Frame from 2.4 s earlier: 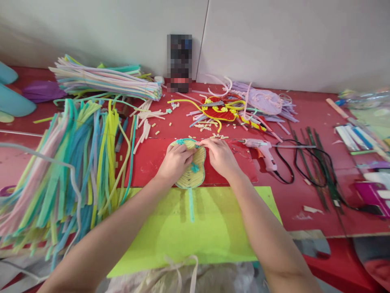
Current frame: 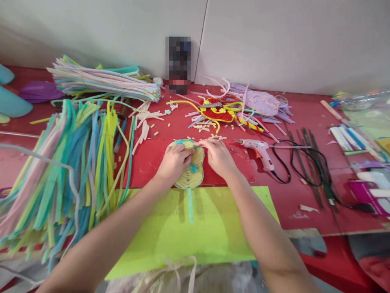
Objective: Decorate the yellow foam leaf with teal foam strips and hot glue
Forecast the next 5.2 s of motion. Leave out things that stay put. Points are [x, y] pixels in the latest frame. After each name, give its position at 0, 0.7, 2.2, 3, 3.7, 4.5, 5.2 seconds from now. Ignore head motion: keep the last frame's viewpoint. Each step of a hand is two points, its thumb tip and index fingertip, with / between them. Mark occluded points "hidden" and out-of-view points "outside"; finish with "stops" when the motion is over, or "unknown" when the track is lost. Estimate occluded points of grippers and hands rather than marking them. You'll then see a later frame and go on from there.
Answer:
left hand: [191, 154]/[195, 152] [192, 154]/[195, 148] [175, 154]/[175, 152] [176, 158]/[177, 156] [172, 156]/[167, 142] [173, 160]/[182, 157] [179, 182]/[182, 163]
right hand: [210, 150]/[196, 145] [217, 147]/[204, 141] [195, 165]/[191, 153] [194, 166]/[191, 153] [197, 164]/[191, 151] stops

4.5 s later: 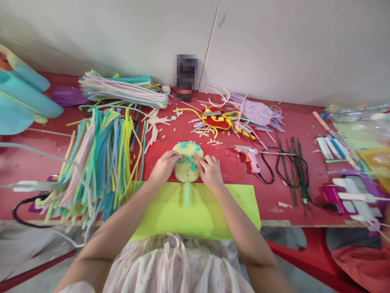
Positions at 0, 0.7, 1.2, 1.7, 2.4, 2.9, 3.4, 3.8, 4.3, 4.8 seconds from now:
left hand: [178, 161]/[185, 159] [182, 178]/[184, 163] [183, 178]/[186, 164] [183, 177]/[186, 163] [183, 177]/[186, 163] [183, 177]/[186, 163] [183, 177]/[186, 163] [183, 177]/[186, 163] [176, 160]/[175, 156] [179, 154]/[178, 155]
right hand: [198, 164]/[194, 154] [198, 164]/[194, 154] [201, 163]/[197, 152] [209, 153]/[197, 145] [194, 172]/[188, 161] [199, 165]/[196, 152] stops

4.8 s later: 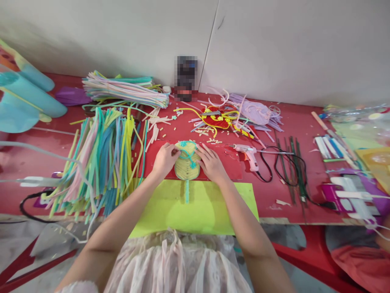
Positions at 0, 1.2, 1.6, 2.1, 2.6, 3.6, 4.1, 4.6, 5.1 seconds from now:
right hand: [199, 161]/[195, 150] [199, 161]/[194, 150] [199, 158]/[199, 144] [194, 156]/[199, 139] [197, 155]/[201, 142] [213, 187]/[208, 180] [192, 173]/[189, 159] stops

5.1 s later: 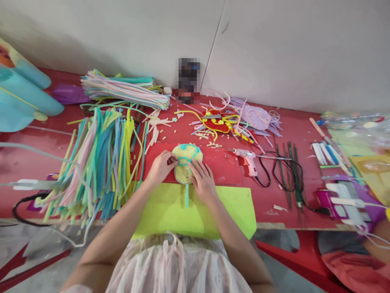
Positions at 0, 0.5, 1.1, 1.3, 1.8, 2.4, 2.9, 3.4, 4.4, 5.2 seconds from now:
left hand: [177, 162]/[177, 161] [163, 160]/[169, 156] [179, 182]/[182, 166] unknown

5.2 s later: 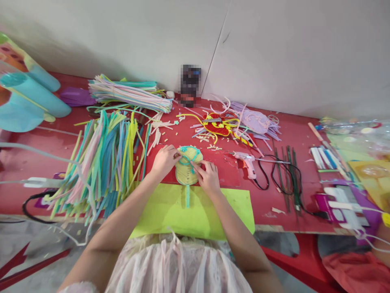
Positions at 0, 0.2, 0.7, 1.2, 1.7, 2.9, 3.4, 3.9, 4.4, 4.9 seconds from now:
left hand: [180, 157]/[180, 157] [180, 157]/[179, 156] [180, 157]/[178, 156] [180, 157]/[177, 156] [180, 157]/[179, 156] [180, 158]/[180, 157] [178, 163]/[178, 163] [178, 171]/[177, 172] [179, 173]/[176, 172] [179, 172]/[178, 169]
right hand: [196, 171]/[192, 161] [196, 171]/[192, 161] [208, 173]/[205, 164] [199, 177]/[194, 169] [198, 177]/[195, 168] [198, 167]/[195, 161] [197, 167]/[193, 160] [196, 167]/[193, 160] [199, 166]/[193, 159] [203, 167]/[195, 156]

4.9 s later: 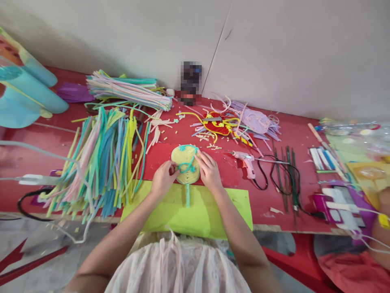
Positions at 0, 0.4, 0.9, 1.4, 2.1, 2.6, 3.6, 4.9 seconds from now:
left hand: [178, 171]/[177, 167] [178, 170]/[181, 165] [178, 170]/[181, 165] [180, 167]/[181, 165] [182, 171]/[181, 170] [182, 172]/[180, 170] [181, 161]/[181, 163] [177, 164]/[176, 165]
right hand: [202, 166]/[195, 155] [204, 162]/[199, 150] [199, 161]/[196, 150] [195, 164]/[192, 153] [196, 164]/[192, 154] [202, 161]/[202, 146] [200, 162]/[194, 153] [192, 168]/[187, 159]

